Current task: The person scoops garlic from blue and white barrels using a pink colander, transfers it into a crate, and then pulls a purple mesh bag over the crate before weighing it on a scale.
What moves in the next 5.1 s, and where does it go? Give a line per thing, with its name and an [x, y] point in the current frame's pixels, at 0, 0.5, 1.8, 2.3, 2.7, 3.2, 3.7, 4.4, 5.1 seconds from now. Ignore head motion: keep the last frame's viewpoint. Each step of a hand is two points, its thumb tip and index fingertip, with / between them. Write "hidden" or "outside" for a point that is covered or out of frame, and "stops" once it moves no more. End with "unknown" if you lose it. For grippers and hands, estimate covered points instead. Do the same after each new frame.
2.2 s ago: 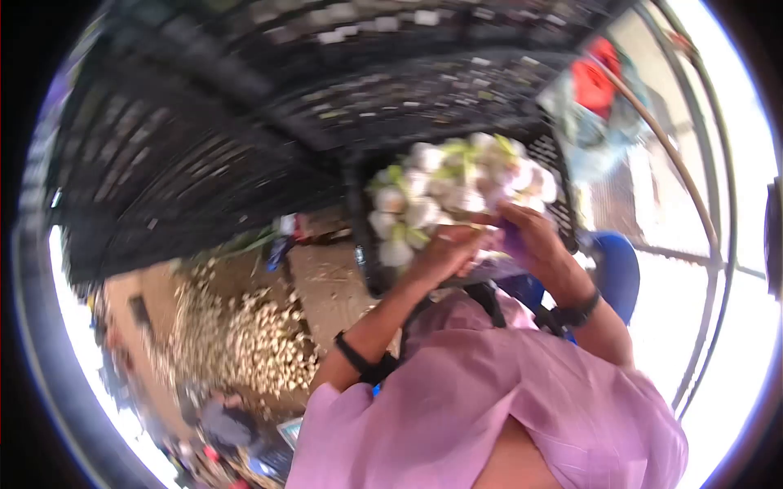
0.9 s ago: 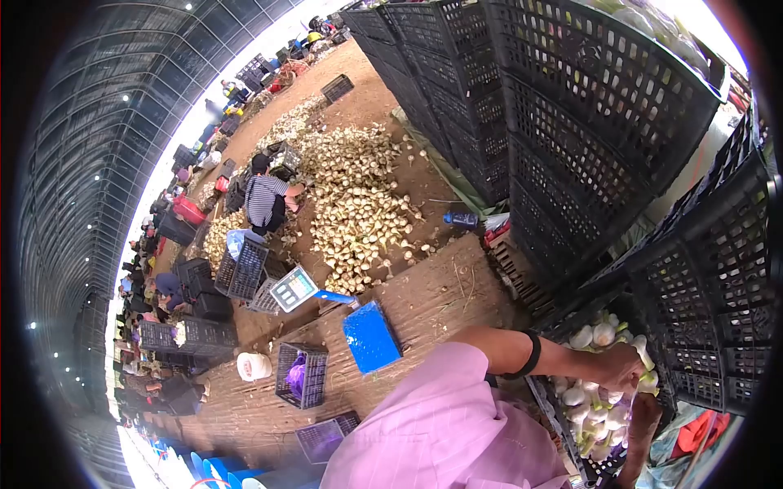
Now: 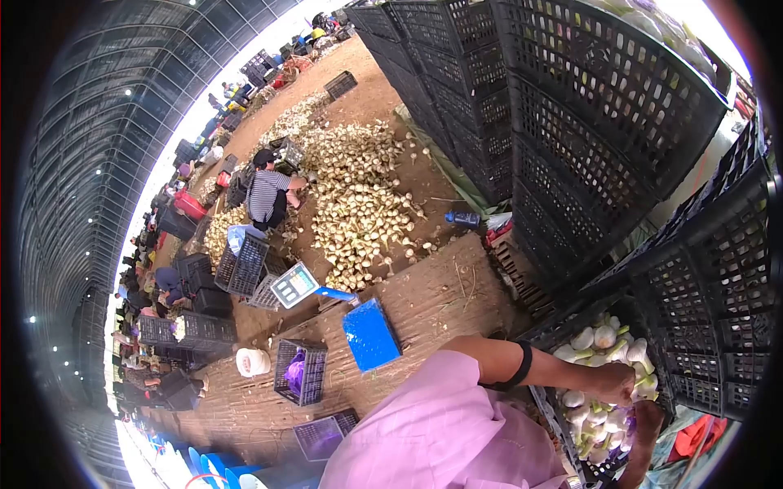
black crate with purple lining: [324, 436] [324, 436] [324, 436] [324, 436] [324, 436] [324, 436] [324, 436] [334, 443] [436, 443]
left hand: [623, 402]/[613, 396] [645, 352]/[644, 348] [638, 414]/[635, 410] [632, 412]/[628, 410] [614, 414]/[617, 408] [547, 486]/[540, 473] outside outside outside
right hand: [639, 405]/[636, 410] [633, 409]/[632, 423] [643, 416]/[645, 416] [641, 420]/[640, 418] [643, 409]/[638, 417] [456, 484]/[455, 478] [333, 439]/[331, 434] [346, 446]/[344, 445] outside

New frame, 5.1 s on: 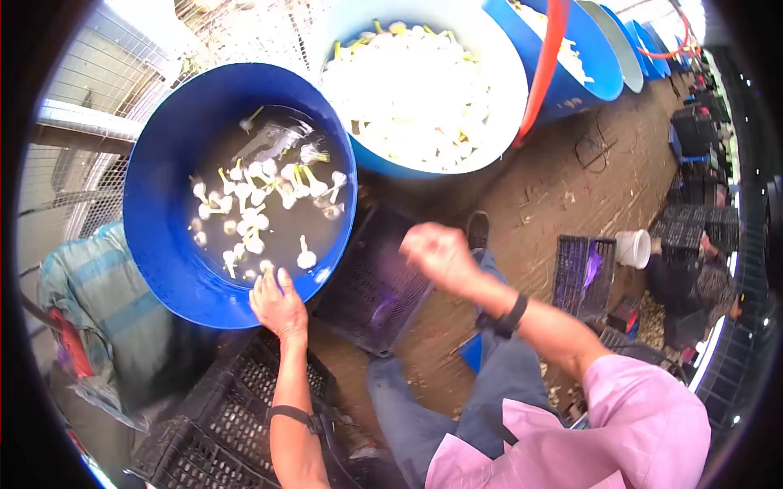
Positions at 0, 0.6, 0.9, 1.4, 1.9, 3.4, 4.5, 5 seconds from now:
black crate with purple lining: [373, 281] [373, 281] [373, 281] [373, 281] hidden [373, 302] [363, 340] [363, 340]
pink colander: [471, 122] [423, 86] [321, 50] [175, 185] [233, 262] [316, 229] [240, 383] [214, 185]
scoop of garlic bulbs: hidden hidden hidden hidden [296, 253] [324, 200] [365, 324] [365, 324]
left hand: [281, 276]/[266, 271] [277, 272]/[273, 274] [239, 294]/[208, 301] [214, 307]/[210, 319] [213, 305]/[212, 317] [401, 319]/[409, 319] [265, 405]/[271, 400] [199, 323]/[213, 320]
right hand: [410, 245]/[408, 246] [445, 97]/[441, 101] [374, 47]/[362, 37] [193, 158]/[171, 156] [250, 233]/[231, 236] [327, 272]/[320, 268] [248, 354]/[224, 339] [223, 156]/[207, 155]

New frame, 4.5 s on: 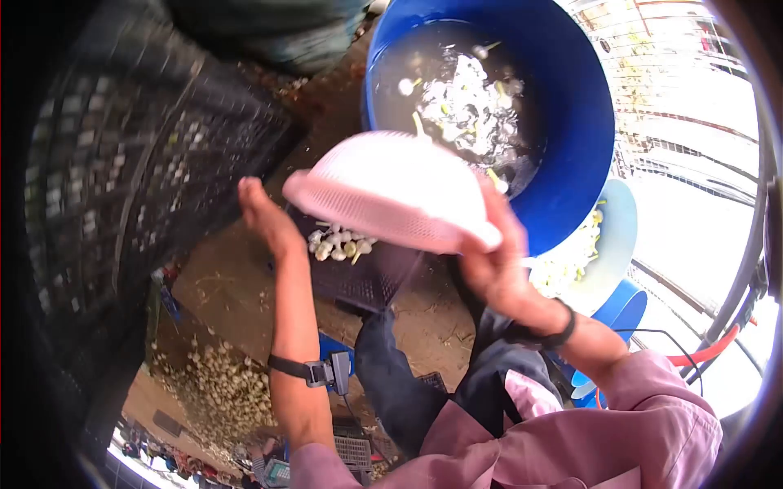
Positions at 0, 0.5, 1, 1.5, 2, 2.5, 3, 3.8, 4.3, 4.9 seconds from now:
pink colander: [391, 193] [498, 70] [440, 162] [472, 184] [454, 240] [318, 254] [562, 92] [452, 103] [436, 165] [460, 171]
scoop of garlic bulbs: hidden hidden [433, 177] [463, 202] [418, 250] [323, 286] hidden hidden hidden hidden
scoop of garlic bulbs: hidden hidden hidden hidden hidden hidden hidden hidden [431, 159] [449, 174]
left hand: [251, 182]/[247, 180] [389, 68]/[377, 82] [388, 75]/[375, 88] [351, 108]/[375, 107] [379, 276]/[390, 244] [281, 345]/[279, 339] [397, 129]/[363, 120] [417, 90]/[371, 86] [418, 94]/[371, 89] [355, 115]/[347, 111]
right hand: [461, 212]/[467, 166] [530, 83]/[530, 63] [470, 158]/[454, 133] [513, 176]/[494, 163] [516, 271]/[501, 233] [365, 271]/[343, 240] [585, 113]/[600, 93] [475, 104]/[467, 90] [459, 159]/[447, 143] [517, 179]/[496, 161]

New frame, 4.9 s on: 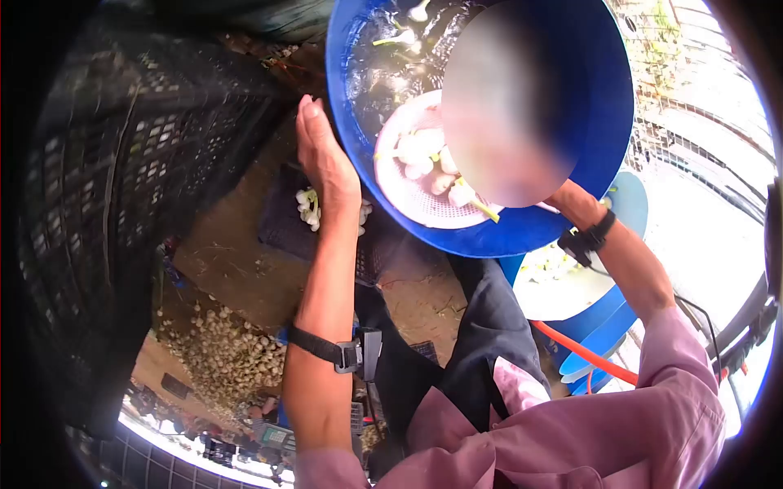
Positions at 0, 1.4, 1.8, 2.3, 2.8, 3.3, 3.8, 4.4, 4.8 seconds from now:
pink colander: [443, 159] [552, 39] [481, 54] [471, 122] [451, 147] [446, 156] [464, 191] [311, 221] [269, 246]
scoop of garlic bulbs: hidden hidden hidden hidden [452, 159] [440, 173] [429, 209] [303, 250] hidden
left hand: [304, 109]/[308, 97] [372, 60]/[337, 65] [366, 59]/[335, 66] [362, 59]/[332, 66] [367, 58]/[338, 63] [369, 64]/[343, 65] [364, 237]/[375, 206] [264, 338]/[269, 329] [232, 299]/[232, 283]
right hand: [509, 173]/[487, 149] [580, 70]/[590, 44] [511, 69]/[502, 45] [485, 119]/[480, 112] [478, 148]/[464, 126] [476, 153]/[463, 124] [532, 223]/[531, 212] [351, 236]/[330, 210] [344, 277]/[328, 232]

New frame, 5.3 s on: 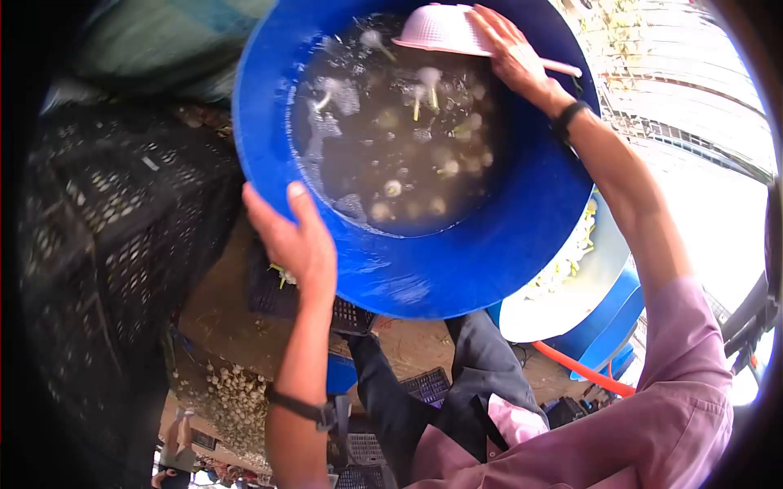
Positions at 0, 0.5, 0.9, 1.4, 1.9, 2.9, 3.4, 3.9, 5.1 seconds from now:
pink colander: [445, 32] [445, 114] [438, 184] [427, 231] [414, 247] [286, 312] [437, 53] [354, 100] [405, 230]
scoop of garlic bulbs: hidden hidden [455, 202] [424, 250] [406, 248] hidden hidden hidden hidden
left hand: [292, 187]/[250, 185] [281, 187]/[248, 184] [281, 188]/[249, 183] [288, 198]/[251, 187] [336, 330]/[330, 300] [237, 367]/[237, 342] [299, 227]/[290, 220] [304, 225]/[287, 223] [314, 248]/[289, 234]
right hand: [495, 47]/[471, 12] [470, 114]/[448, 101] [461, 175]/[434, 159] [453, 212]/[429, 188] [487, 260]/[474, 233] [367, 357]/[351, 312] [468, 65]/[464, 36] [385, 104]/[377, 78] [446, 220]/[421, 188]

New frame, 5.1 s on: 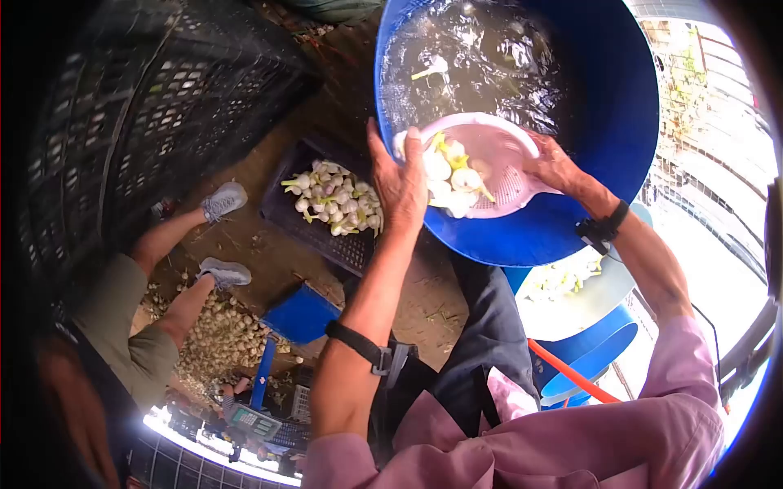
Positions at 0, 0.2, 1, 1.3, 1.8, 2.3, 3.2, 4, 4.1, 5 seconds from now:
pink colander: [477, 165] [495, 178] [298, 219] [421, 125] [552, 110] [452, 141] [524, 58] [436, 111] [441, 130] [481, 212]
scoop of garlic bulbs: [448, 175] [448, 195] [276, 243] hidden hidden hidden hidden hidden hidden hidden
scoop of garlic bulbs: hidden hidden hidden hidden hidden hidden [522, 57] hidden hidden [437, 215]
left hand: [413, 130]/[375, 119] [411, 149]/[372, 132] [238, 299]/[238, 295] [270, 217]/[266, 195] [408, 117]/[377, 109] [409, 119]/[378, 115] unknown
right hand: [519, 168]/[504, 134] [552, 187]/[535, 152] [342, 240]/[323, 198] [510, 206]/[554, 106] [568, 135]/[575, 108] [485, 157]/[482, 128] [555, 91]/[552, 82] [469, 132]/[459, 99] [478, 152]/[463, 117] [539, 259]/[554, 196]

